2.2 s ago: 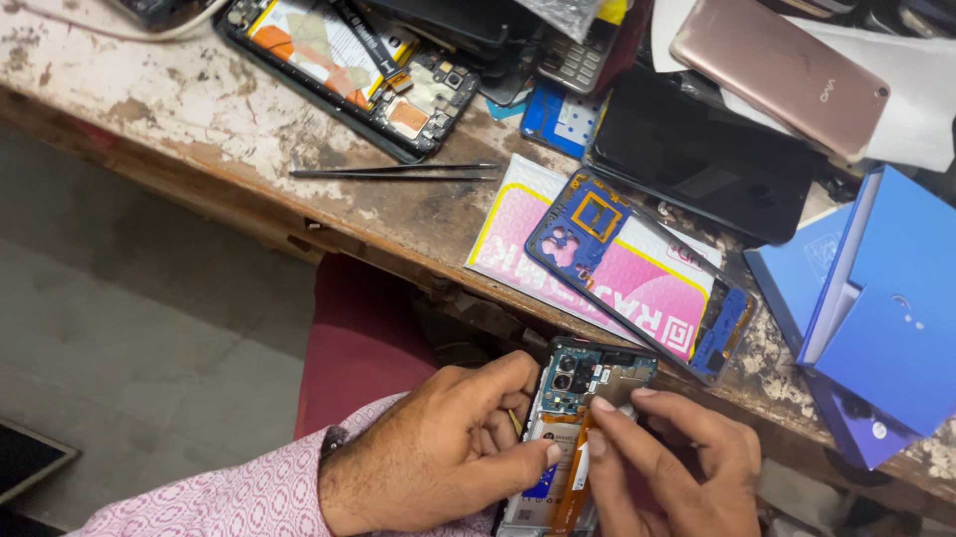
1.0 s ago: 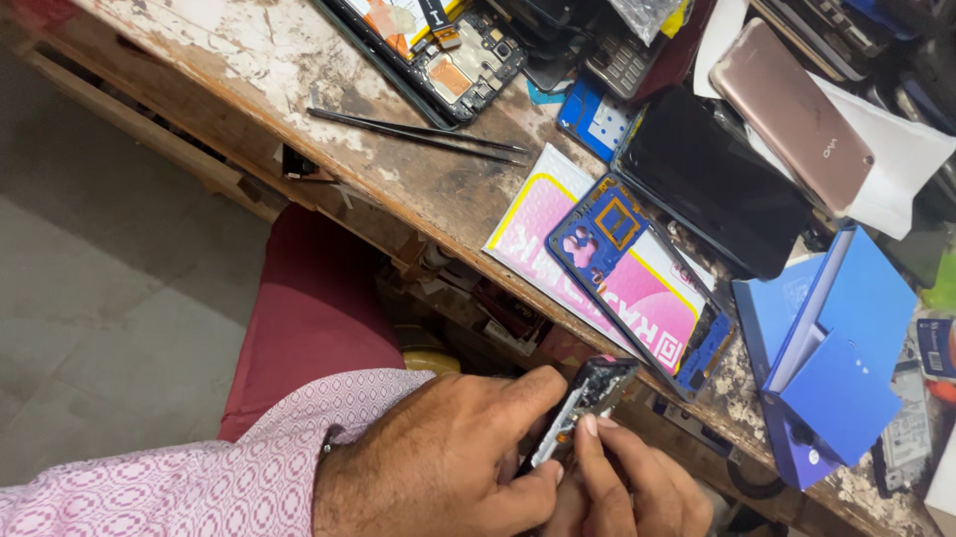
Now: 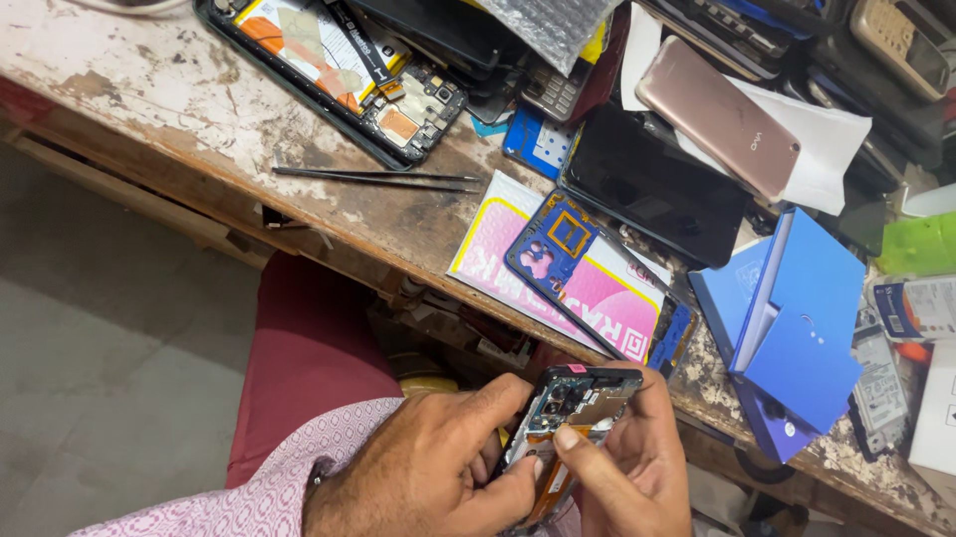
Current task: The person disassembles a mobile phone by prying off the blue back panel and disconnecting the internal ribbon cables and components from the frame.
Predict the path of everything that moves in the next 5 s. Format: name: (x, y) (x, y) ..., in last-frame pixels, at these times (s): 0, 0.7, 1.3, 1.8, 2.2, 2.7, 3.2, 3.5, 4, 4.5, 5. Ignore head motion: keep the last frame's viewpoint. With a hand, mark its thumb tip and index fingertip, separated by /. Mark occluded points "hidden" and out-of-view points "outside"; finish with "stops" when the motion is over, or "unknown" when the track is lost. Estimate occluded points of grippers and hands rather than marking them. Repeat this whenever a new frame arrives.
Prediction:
opened smartphone with orange ribbon cable: (550, 459) (546, 368) (533, 327) (437, 324) (443, 314) (468, 328) (508, 313) (515, 315) stops
blue phone back frame: (597, 283) (597, 283) (597, 283) (597, 283) (650, 285) (532, 295) (538, 290) (533, 302) (517, 305) stops
left hand: (530, 471)/(526, 423) (513, 376)/(534, 279) (457, 396)/(579, 238) (328, 346)/(497, 193) (342, 326)/(506, 212) (423, 359)/(520, 226) (448, 368)/(525, 225) (457, 375)/(529, 233) (450, 387)/(535, 236) (445, 395)/(536, 231) (457, 376)/(528, 233)
right hand: (564, 435)/(595, 369) (577, 432)/(573, 380) (592, 384)/(568, 343) (598, 366)/(613, 267) (638, 357)/(665, 274) (522, 379)/(562, 269) (508, 378)/(521, 273) (493, 395)/(516, 273) (473, 404)/(499, 278) (488, 415)/(513, 276) (480, 406)/(503, 274)

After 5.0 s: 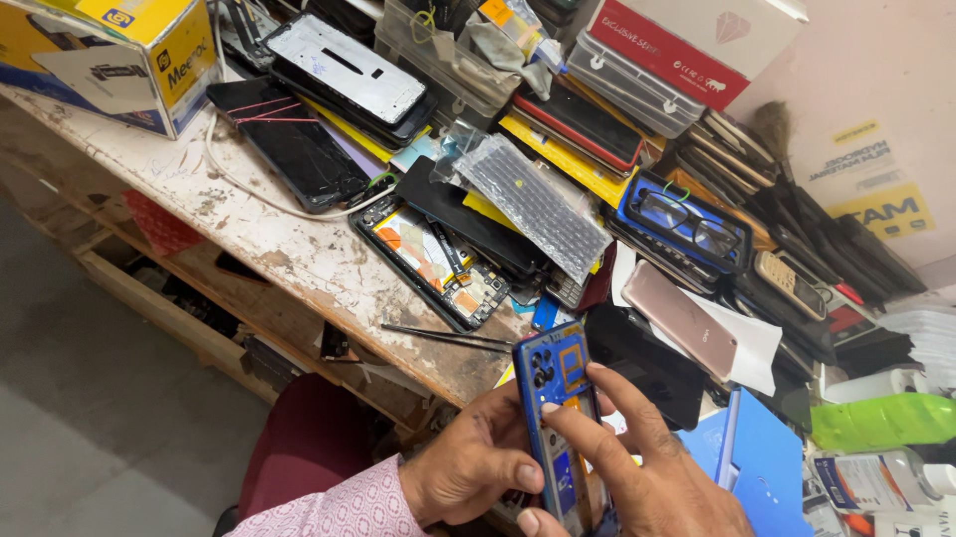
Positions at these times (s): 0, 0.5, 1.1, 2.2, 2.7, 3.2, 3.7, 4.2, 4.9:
opened smartphone with orange ribbon cable: (568, 445) (589, 397) (664, 415) (678, 406) (675, 406) (677, 406) (677, 407) (662, 399) (667, 403)
blue phone back frame: (571, 439) (585, 400) (652, 422) (678, 410) (674, 408) (678, 408) (682, 409) (673, 394) (765, 386)
left hand: (541, 478)/(576, 388) (585, 441)/(591, 350) (668, 462)/(659, 341) (686, 447)/(669, 353) (686, 446)/(663, 351) (687, 446)/(663, 348) (688, 446)/(665, 341) (676, 433)/(648, 330) (676, 434)/(648, 331)
right hand: (531, 521)/(555, 415) (589, 456)/(613, 368) (691, 439)/(687, 318) (717, 425)/(703, 331) (712, 422)/(699, 332) (715, 425)/(703, 332) (713, 424)/(705, 333) (696, 418)/(681, 328) (688, 419)/(674, 329)

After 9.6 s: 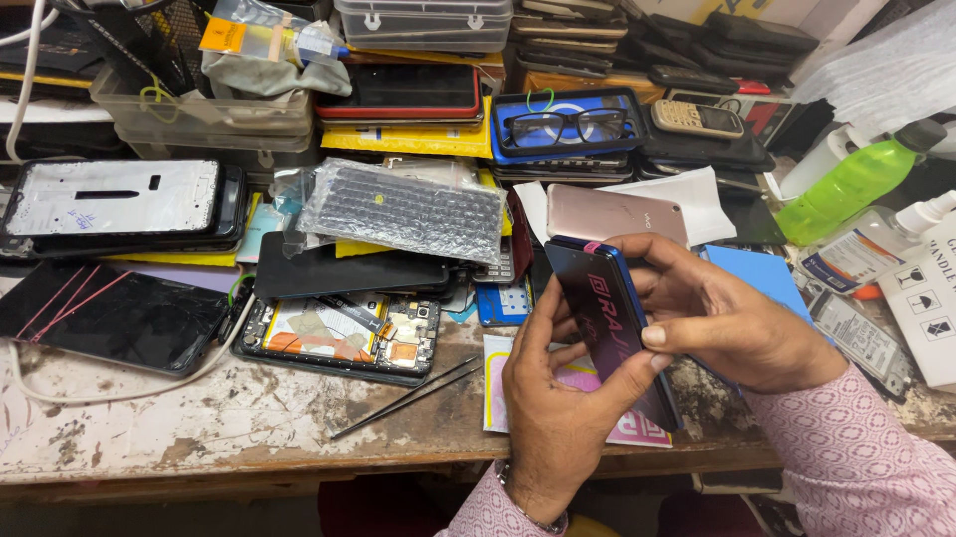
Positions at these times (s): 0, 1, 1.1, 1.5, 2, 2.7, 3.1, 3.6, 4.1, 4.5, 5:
opened smartphone with orange ribbon cable: (612, 334) (602, 335) (586, 323) (593, 328) (602, 370) (615, 393) (623, 399) (637, 389) (617, 374) (606, 363) (599, 369)
blue phone back frame: (644, 331) (605, 333) (591, 319) (594, 324) (601, 365) (614, 389) (625, 394) (639, 385) (620, 370) (613, 361) (680, 315)
left hand: (655, 361)/(562, 271) (627, 352)/(556, 270) (603, 341)/(549, 268) (587, 338)/(563, 262) (571, 393)/(582, 279) (586, 418)/(593, 304) (591, 422)/(615, 328) (615, 400)/(615, 323) (597, 385)/(599, 310) (576, 370)/(582, 296) (563, 369)/(581, 297)
right hand: (650, 335)/(598, 259) (674, 359)/(662, 257) (675, 391)/(673, 300) (689, 442)/(693, 370) (699, 444)/(693, 378) (730, 370)/(719, 348) (877, 316)/(771, 364) (854, 448)/(777, 416) (701, 433)/(694, 379) (678, 481)/(665, 424) (757, 430)/(737, 379)

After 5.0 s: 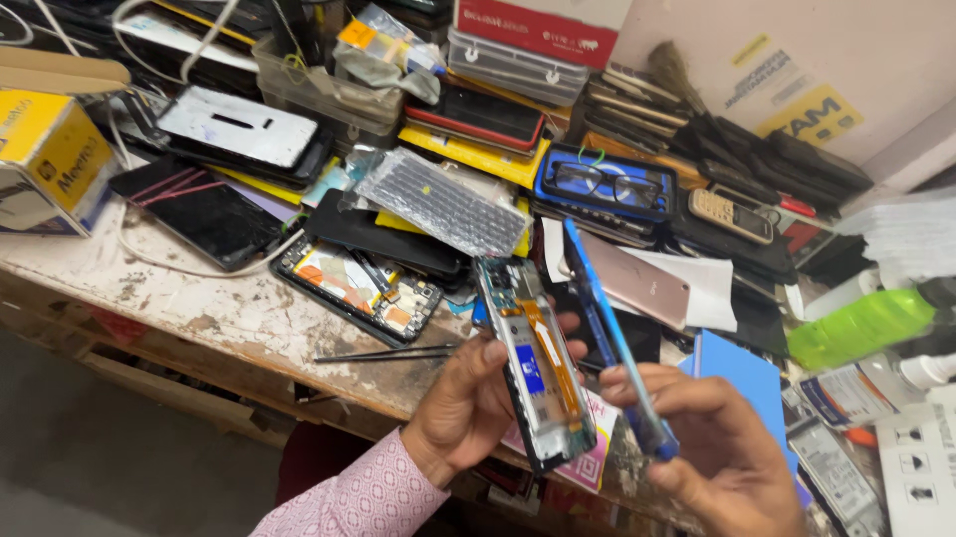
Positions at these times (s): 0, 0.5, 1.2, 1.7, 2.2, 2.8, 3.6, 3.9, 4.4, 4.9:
opened smartphone with orange ribbon cable: (535, 364) (435, 337) (478, 387) (535, 445) (540, 466) (522, 403) (523, 389) (518, 381) (527, 377) (511, 377)
blue phone back frame: (617, 340) (602, 418) (579, 401) stops
left hand: (497, 342)/(549, 306) (376, 323)/(463, 257) (428, 377)/(504, 305) (493, 446)/(548, 405) (503, 473)/(563, 429) (493, 401)/(548, 326) (488, 394)/(543, 314) (488, 390)/(535, 308) (505, 385)/(540, 302) (425, 325)/(525, 303)
right hand: (649, 463)/(647, 413) outside/(639, 486) (608, 436)/(600, 405) (545, 408)/(547, 394) (554, 433)/(563, 412) (593, 473)/(604, 442) (585, 486)/(605, 436) (552, 516)/(624, 403) (537, 475)/(599, 392) (510, 476)/(591, 395)

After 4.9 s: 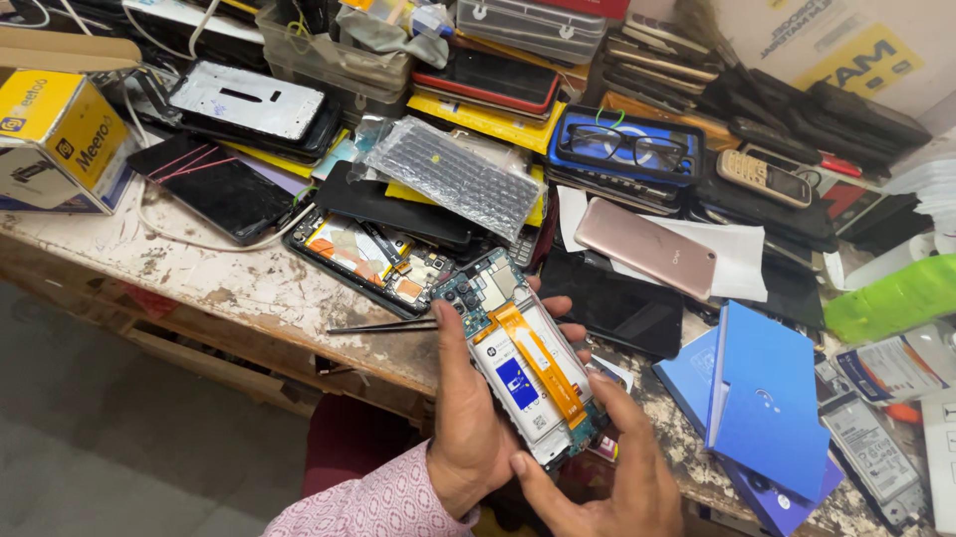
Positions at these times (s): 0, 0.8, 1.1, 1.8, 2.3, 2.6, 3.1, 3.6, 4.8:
opened smartphone with orange ribbon cable: (520, 358) (529, 402) (518, 373) (522, 366) (518, 367) (517, 362) (519, 362) (503, 362) (502, 384)
left hand: (430, 306)/(534, 282) (456, 326)/(565, 334) (535, 358)/(544, 302) (544, 356)/(538, 302) (541, 358)/(535, 301) (542, 357)/(537, 306) (541, 355)/(540, 308) (517, 342)/(530, 301) (499, 351)/(533, 314)
right hand: (521, 457)/(605, 376) (602, 351)/(593, 326) (603, 453)/(605, 428) (583, 431)/(586, 412) (582, 427)/(587, 409) (575, 423)/(582, 405) (575, 424)/(583, 404) (557, 463)/(596, 413) (607, 438)/(605, 404)

